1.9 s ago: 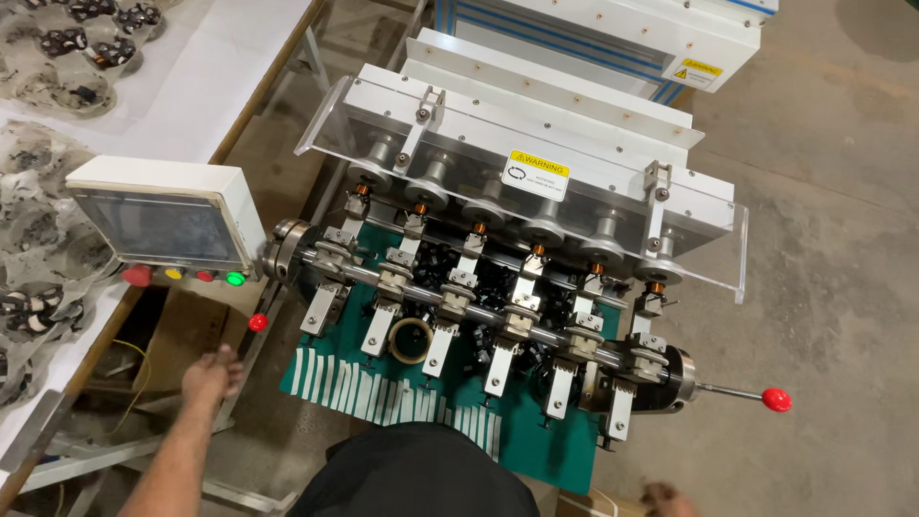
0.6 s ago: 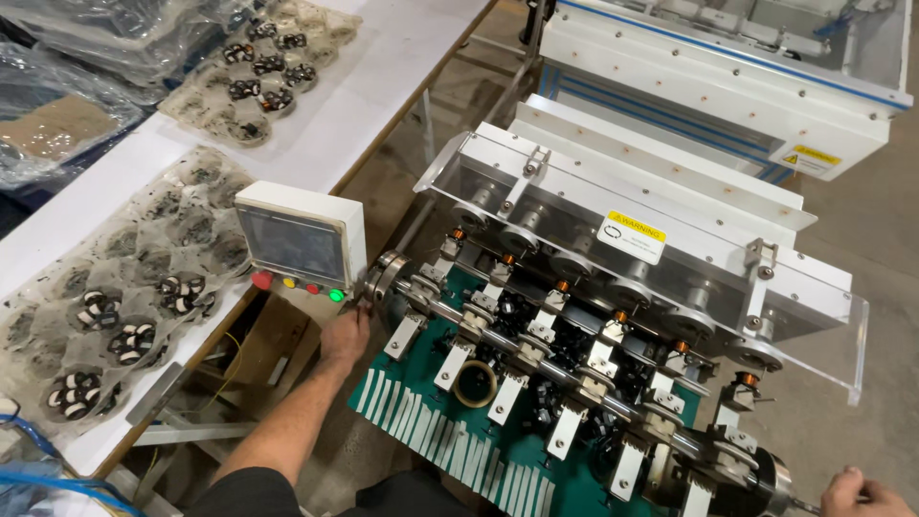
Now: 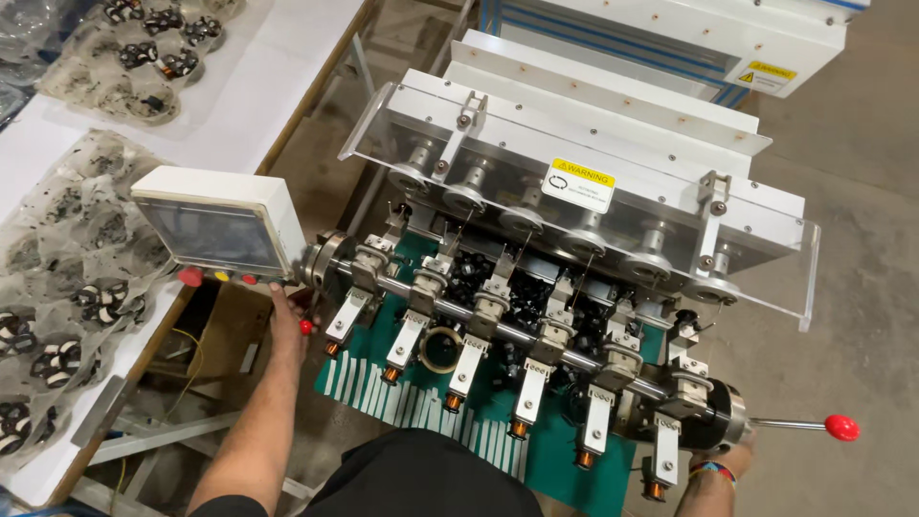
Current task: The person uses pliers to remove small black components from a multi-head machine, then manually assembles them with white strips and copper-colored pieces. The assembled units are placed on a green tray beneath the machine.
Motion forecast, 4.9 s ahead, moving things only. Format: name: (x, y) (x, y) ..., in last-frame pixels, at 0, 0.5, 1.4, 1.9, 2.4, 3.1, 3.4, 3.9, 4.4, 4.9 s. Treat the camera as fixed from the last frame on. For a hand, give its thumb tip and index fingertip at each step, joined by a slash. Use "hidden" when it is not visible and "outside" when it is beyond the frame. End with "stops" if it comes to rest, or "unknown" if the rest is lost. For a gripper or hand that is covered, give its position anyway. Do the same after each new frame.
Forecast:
black-handled scissors: hidden hidden (607, 406) (503, 449) (467, 436) (450, 427) (440, 428) (446, 437) (501, 475) (896, 516)
left hand: (269, 272)/(299, 293) (284, 342)/(316, 362) (405, 419)/(397, 434) unknown
right hand: (754, 413)/(735, 406) (743, 447)/(695, 444) (583, 415)/(598, 410) (486, 450)/(522, 446) (459, 443)/(480, 430) (436, 438)/(461, 425) (431, 440)/(450, 430) (443, 453)/(457, 440) (502, 495)/(509, 479) outside/(893, 474)

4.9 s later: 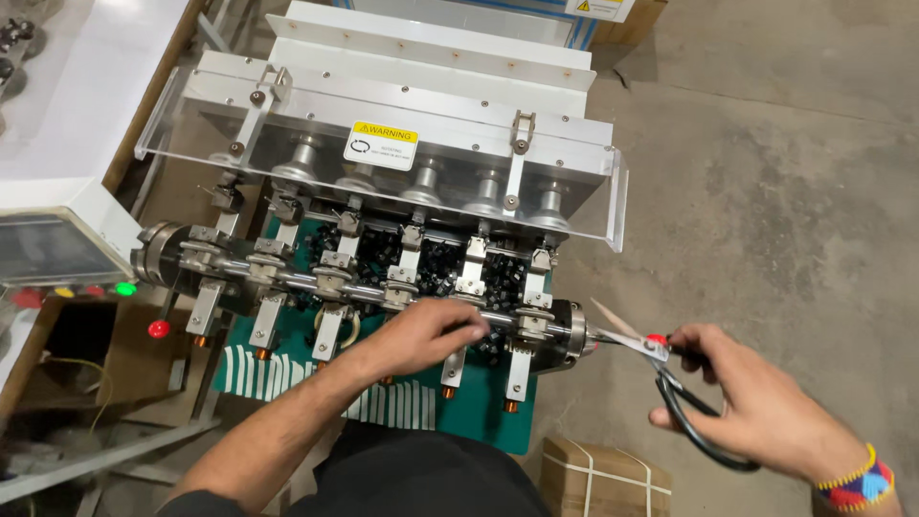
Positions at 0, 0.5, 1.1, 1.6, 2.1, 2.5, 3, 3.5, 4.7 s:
black-handled scissors: (669, 382) (583, 320) (606, 330) (512, 312) (527, 318) (445, 295) (402, 279) (358, 274) (249, 256)
left hand: (475, 336)/(481, 334) (548, 282)/(529, 284) (525, 273)/(515, 275) (485, 264)/(465, 269) (458, 260)/(445, 263) (420, 250)/(402, 252) (350, 232)/(335, 235) (335, 233)/(324, 234) (227, 208)/(213, 208)
right hand: (651, 416)/(674, 347) (576, 339)/(593, 299) (598, 354)/(615, 314) (511, 332)/(527, 284) (521, 338)/(534, 295) (446, 318)/(465, 269) (394, 318)/(429, 257) (353, 302)/(380, 252) (228, 289)/(280, 236)

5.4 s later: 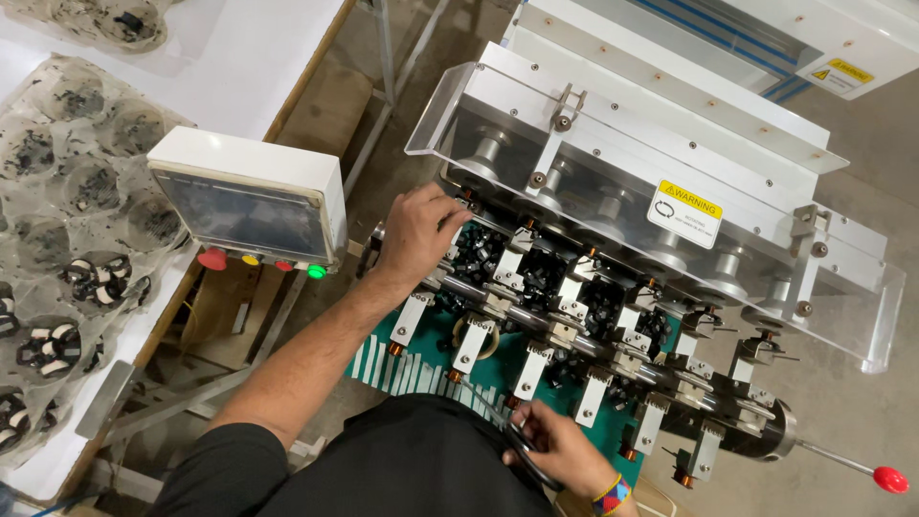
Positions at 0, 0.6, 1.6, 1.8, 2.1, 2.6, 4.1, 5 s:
black-handled scissors: (523, 445) (533, 472) hidden hidden hidden hidden hidden hidden
black bobbin with copper coil: (688, 480) (688, 480) (688, 480) (688, 480) (651, 450) hidden (538, 450) (529, 481)
white tape strip: hidden hidden hidden hidden hidden hidden (564, 480) (552, 456)
left hand: (469, 217)/(459, 215) (459, 226)/(452, 229) (628, 413)/(619, 395) (709, 492)/(695, 449) (703, 498)/(702, 490) (591, 494)/(595, 489) (535, 470)/(539, 446) (537, 506)/(533, 463)
right hand: (506, 453)/(516, 424) (532, 470)/(535, 463) (559, 460)/(563, 453) (571, 497)/(572, 489) outside/(602, 512) (656, 443)/(634, 444) (537, 495)/(524, 507) (554, 433)/(552, 427)

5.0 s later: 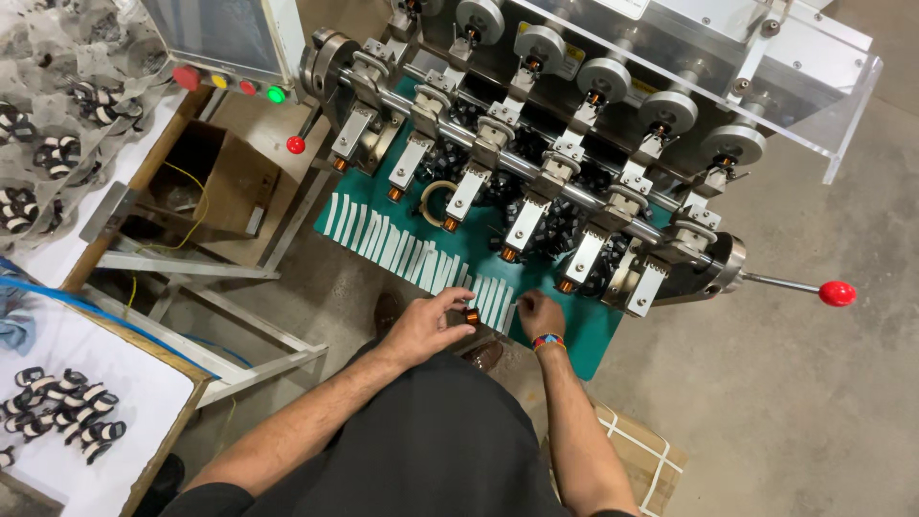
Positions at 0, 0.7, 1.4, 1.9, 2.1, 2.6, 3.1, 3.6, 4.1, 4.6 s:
black bobbin with copper coil: (471, 316) (485, 312) (472, 315) (486, 324) (496, 328) (553, 344) (555, 338) (558, 332) stops
black bobbin with copper coil: (567, 286) (567, 286) (567, 286) (567, 286) (567, 286) (564, 285) (558, 339) (493, 306) (476, 286) (488, 315)
white tape strip: (510, 317) (471, 334) (471, 325) (491, 329) (500, 332) (554, 344) (556, 338) (558, 332) stops
left hand: (470, 328)/(472, 291) (458, 326)/(479, 306) (457, 308)/(469, 312) (479, 339)/(511, 293) (492, 341)/(513, 291) (558, 298)/(556, 277) (563, 335)/(560, 332) (492, 320)/(503, 307) (468, 297)/(481, 278) (472, 323)/(492, 303)
right hand: (514, 295)/(514, 292) (477, 318)/(488, 302) (479, 320)/(479, 315) (502, 326)/(503, 319) (511, 328)/(510, 317) (551, 338)/(553, 328) (551, 344)/(556, 339) (552, 297)/(531, 310) (500, 304)/(473, 325) (502, 305)/(499, 310)

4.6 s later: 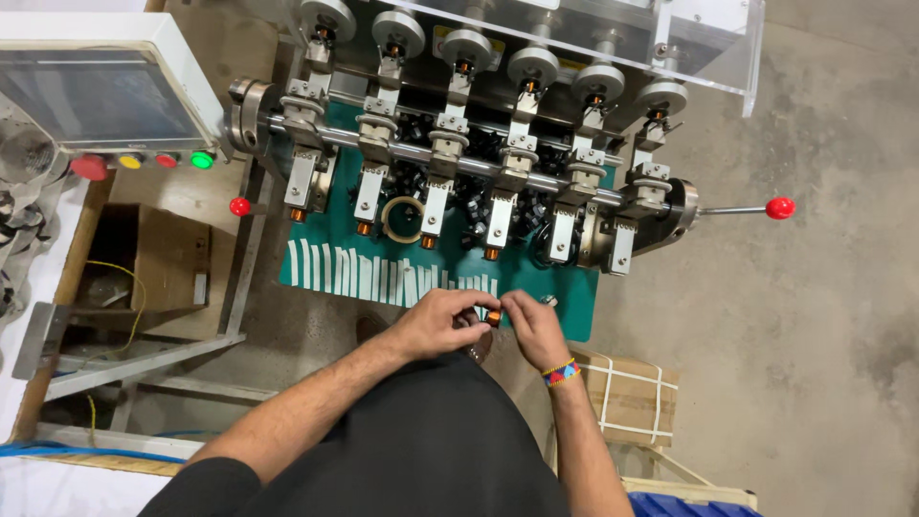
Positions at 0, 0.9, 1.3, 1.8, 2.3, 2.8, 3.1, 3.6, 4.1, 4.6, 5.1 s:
black bobbin with copper coil: (492, 316) (519, 294) (461, 295) (447, 289) (468, 290) (500, 301) (510, 316) (504, 324) (534, 300) stops
black bobbin with copper coil: (491, 254) (491, 254) (491, 254) (491, 254) (491, 254) (491, 254) (491, 254) (491, 254) (493, 246) (475, 279) (480, 308)
white tape strip: hidden hidden (493, 301) (450, 320) (476, 306) (502, 308) (519, 313) (507, 325) (534, 300) stops
left hand: (481, 328)/(493, 303) (513, 303)/(507, 286) (462, 310)/(453, 285) (450, 306)/(451, 266) (467, 309)/(471, 281) (484, 306)/(496, 300) (507, 332)/(522, 285) (509, 338)/(505, 286) (501, 232)/(492, 210) (477, 294)/(483, 290) (469, 325)/(483, 301)
right hand: (502, 302)/(499, 307) (495, 331)/(494, 349) (492, 284)/(495, 270) (459, 316)/(458, 300) (480, 324)/(478, 318) (512, 302)/(513, 297) (541, 309)/(537, 297) (524, 336)/(520, 318) (531, 299)/(538, 282) (504, 289)/(503, 274) (494, 293)/(485, 322)

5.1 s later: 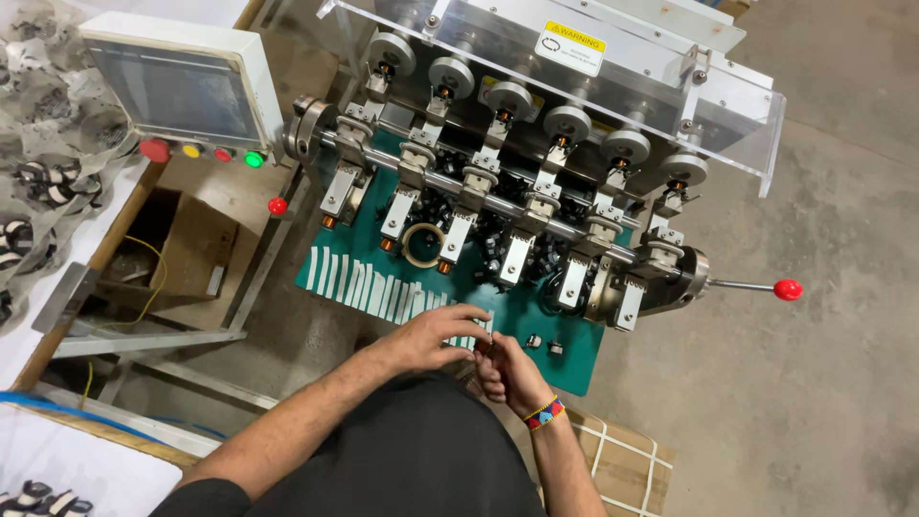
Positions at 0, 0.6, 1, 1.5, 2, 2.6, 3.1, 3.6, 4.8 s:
black bobbin with copper coil: (484, 342) (528, 357) (520, 332) (440, 317) (437, 329) (521, 347) (501, 329) (456, 327) (556, 372)
white tape strip: hidden hidden hidden (489, 335) (480, 327) (505, 367) (510, 340) (461, 334) (555, 372)
left hand: (471, 356)/(488, 335) (516, 362)/(526, 334) (513, 341)/(511, 321) (443, 326)/(437, 309) (441, 343)/(438, 317) (503, 359)/(517, 335) (490, 330)/(500, 326) (456, 344)/(478, 312) (457, 257)/(445, 240)
right hand: (500, 330)/(486, 357) (545, 357)/(545, 353) (502, 362)/(493, 377) (499, 340)/(509, 323) (476, 336)/(479, 335) (511, 352)/(515, 339) (523, 349)/(524, 346) (497, 332)/(501, 321) (545, 367)/(557, 359)

